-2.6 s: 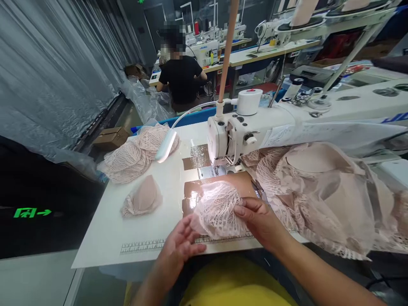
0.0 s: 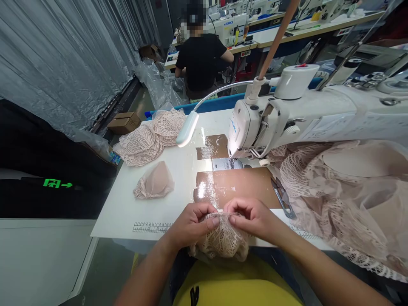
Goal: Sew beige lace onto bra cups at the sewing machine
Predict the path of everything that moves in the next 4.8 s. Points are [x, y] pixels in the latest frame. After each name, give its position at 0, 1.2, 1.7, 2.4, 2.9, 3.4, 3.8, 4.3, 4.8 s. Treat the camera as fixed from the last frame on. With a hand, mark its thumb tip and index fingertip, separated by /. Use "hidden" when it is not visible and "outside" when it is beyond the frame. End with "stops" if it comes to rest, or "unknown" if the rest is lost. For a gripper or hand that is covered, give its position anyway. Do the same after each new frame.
beige lace bra cup: [220, 237] [222, 217] [230, 213] [230, 239] [231, 236] [207, 172] [216, 176] [219, 174] [215, 168]
left hand: [219, 220]/[216, 224] [226, 233]/[222, 199] [231, 252]/[231, 242] [229, 226]/[224, 227] [226, 209]/[222, 213] [224, 172]/[224, 181] [238, 185]/[233, 193] [232, 174]/[237, 168] [229, 171]/[236, 167]
right hand: [230, 217]/[232, 219] [247, 198]/[246, 198] [259, 189]/[257, 189] [232, 220]/[236, 228] [235, 210]/[239, 214] [257, 179]/[254, 186] [245, 187]/[240, 189] [247, 178]/[234, 174] [245, 180]/[233, 173]

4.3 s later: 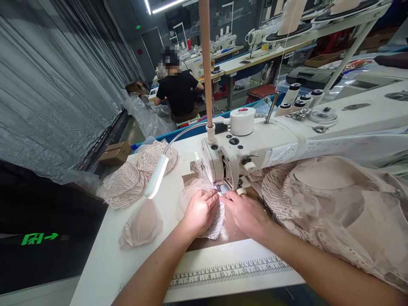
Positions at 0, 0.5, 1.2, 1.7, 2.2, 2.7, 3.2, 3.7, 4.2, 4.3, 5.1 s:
beige lace bra cup: [204, 207] [200, 200] [193, 199] [171, 220] [171, 220] [143, 229] [150, 229] stops
beige lace bra cup: [142, 225] [142, 225] [142, 225] [138, 231] [214, 273] [248, 231] [213, 250] [238, 283] [228, 262] [227, 264] [222, 244]
left hand: [217, 202]/[222, 195] [215, 200]/[221, 193] [214, 201]/[211, 187] [124, 233]/[128, 229] [191, 250]/[193, 248] [181, 269]/[176, 225] [191, 268]/[205, 254] [211, 297]/[217, 250] [203, 276]/[204, 241] [214, 278]/[207, 236] [232, 293]/[229, 283]
right hand: [233, 204]/[221, 200] [233, 205]/[221, 199] [230, 203]/[220, 198] [226, 212]/[219, 205] [223, 278]/[198, 249] [247, 276]/[243, 271] [236, 244]/[237, 246] unknown

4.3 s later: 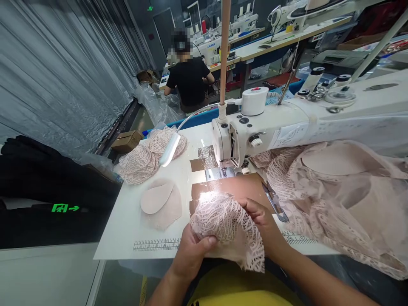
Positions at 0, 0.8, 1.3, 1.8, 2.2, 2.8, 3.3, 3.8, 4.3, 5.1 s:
beige lace bra cup: [228, 229] [224, 215] [218, 249] [222, 244] [231, 243] [209, 210] [206, 184] [208, 183] [206, 181] [205, 175]
left hand: [215, 237]/[211, 207] [230, 251]/[228, 244] [217, 247]/[212, 233] [217, 230]/[215, 229] [220, 223]/[218, 228] [186, 194]/[189, 194] [225, 191]/[230, 195] [229, 185]/[233, 189] [224, 182]/[229, 178] [215, 180]/[221, 172]
right hand: [234, 213]/[232, 215] [237, 201]/[232, 202] [217, 240]/[213, 244] [220, 220]/[228, 231] [222, 215]/[223, 219] [240, 198]/[236, 195] [244, 186]/[232, 187] [239, 188]/[230, 190] [240, 185]/[226, 180] [243, 189]/[226, 183]

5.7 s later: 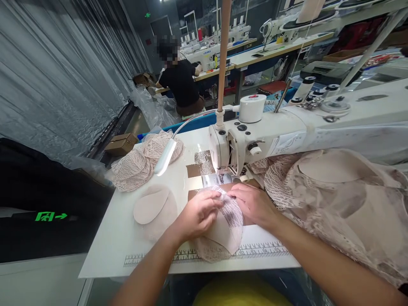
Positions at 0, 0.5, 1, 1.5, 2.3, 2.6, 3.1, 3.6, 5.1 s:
beige lace bra cup: [218, 226] [221, 223] [214, 212] [207, 201] [207, 204] [206, 202] [205, 199] [205, 200] [201, 184]
left hand: [215, 213]/[227, 207] [222, 201]/[226, 190] [213, 196]/[225, 186] [209, 214]/[222, 209] [212, 200]/[212, 207] [221, 211]/[227, 209] [228, 215]/[231, 206] [224, 208]/[227, 200] [217, 195]/[225, 190]
right hand: [237, 194]/[227, 197] [237, 194]/[227, 193] [235, 193]/[225, 193] [239, 192]/[228, 192] [243, 217]/[230, 215] [243, 220]/[229, 216] [243, 218]/[230, 217] [246, 212]/[233, 212] [233, 194]/[230, 199]

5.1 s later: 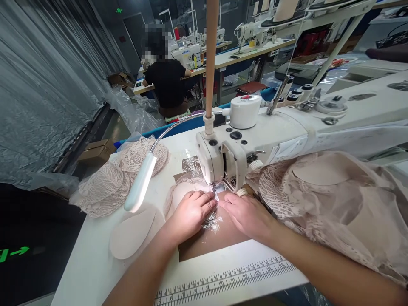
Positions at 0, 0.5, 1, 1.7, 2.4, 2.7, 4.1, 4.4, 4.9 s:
beige lace bra cup: [191, 198] [192, 195] [186, 193] [204, 223] [205, 224] [204, 219] [198, 202] [195, 201] [194, 199]
left hand: [210, 209]/[219, 201] [205, 198]/[214, 191] [202, 197]/[213, 188] [206, 206]/[203, 207] [204, 216]/[215, 198] [204, 210]/[215, 195] [209, 202]/[216, 194] [208, 203]/[215, 193] [212, 209]/[214, 196]
right hand: [227, 206]/[225, 210] [229, 201]/[215, 196] [227, 201]/[213, 199] [230, 198]/[220, 200] [228, 202]/[220, 205] [228, 202]/[216, 198] [226, 201]/[216, 200] [225, 202]/[216, 201] [227, 199]/[215, 193]

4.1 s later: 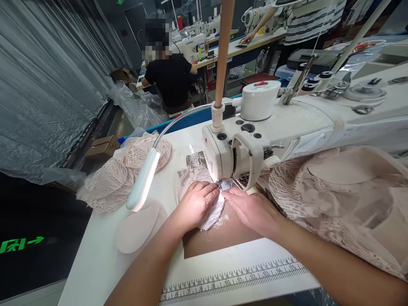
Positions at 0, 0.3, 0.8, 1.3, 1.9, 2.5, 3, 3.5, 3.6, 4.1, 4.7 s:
beige lace bra cup: [203, 200] [200, 198] [199, 196] [199, 194] [200, 194] [199, 194] stops
left hand: [215, 200]/[222, 192] [213, 201]/[221, 191] [217, 207]/[220, 193] [212, 207]/[220, 200] [219, 209]/[222, 196] [216, 220]/[218, 206] [205, 227]/[220, 209] [221, 214]/[215, 214] [221, 220]/[222, 211] [221, 215]/[225, 206] [218, 201]/[223, 191]
right hand: [232, 199]/[222, 197] [232, 199]/[221, 199] [233, 197]/[221, 191] [233, 202]/[221, 200] [234, 203]/[225, 204] [234, 197]/[223, 191] [224, 200]/[224, 205] [226, 205]/[229, 213] [227, 212]/[228, 216] [234, 206]/[224, 207] [235, 203]/[223, 199]

